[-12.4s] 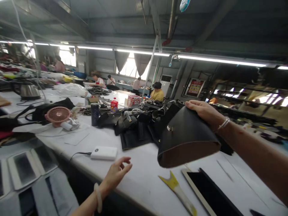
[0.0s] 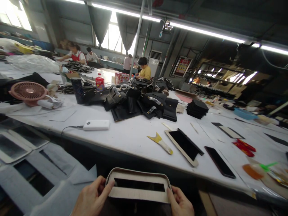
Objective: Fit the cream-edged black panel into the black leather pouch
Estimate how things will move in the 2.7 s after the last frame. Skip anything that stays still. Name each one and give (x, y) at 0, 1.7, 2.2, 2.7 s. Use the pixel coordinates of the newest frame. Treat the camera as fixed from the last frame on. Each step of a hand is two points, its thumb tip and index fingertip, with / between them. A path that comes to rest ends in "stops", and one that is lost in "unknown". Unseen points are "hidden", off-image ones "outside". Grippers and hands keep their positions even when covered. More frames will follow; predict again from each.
black leather pouch: (139, 193) (137, 197) (116, 187) (139, 197)
right hand: (168, 185)/(166, 190) (171, 194)/(167, 192) unknown

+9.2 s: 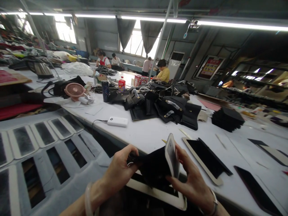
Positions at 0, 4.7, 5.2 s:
black leather pouch: (151, 195) (133, 183) (138, 183)
cream-edged black panel: (166, 160) (140, 178) (144, 178)
right hand: (170, 172)/(176, 145) (135, 182)/(134, 171) (137, 183)/(131, 170)

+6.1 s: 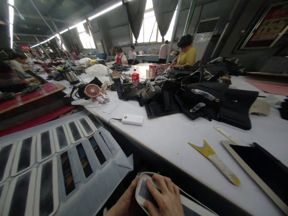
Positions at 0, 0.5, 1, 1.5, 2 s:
black leather pouch: (162, 203) (164, 203) (168, 206) (167, 210) (168, 204)
cream-edged black panel: (170, 201) (173, 202) (177, 205) (178, 207) (176, 204)
left hand: (139, 174)/(157, 183) (141, 177)/(155, 182) (142, 175)/(156, 179) (141, 177)/(154, 178) (142, 179)/(147, 173)
right hand: (151, 198)/(146, 181) (149, 200)/(146, 182) (154, 201)/(149, 182) (151, 204)/(145, 189) (152, 204)/(146, 188)

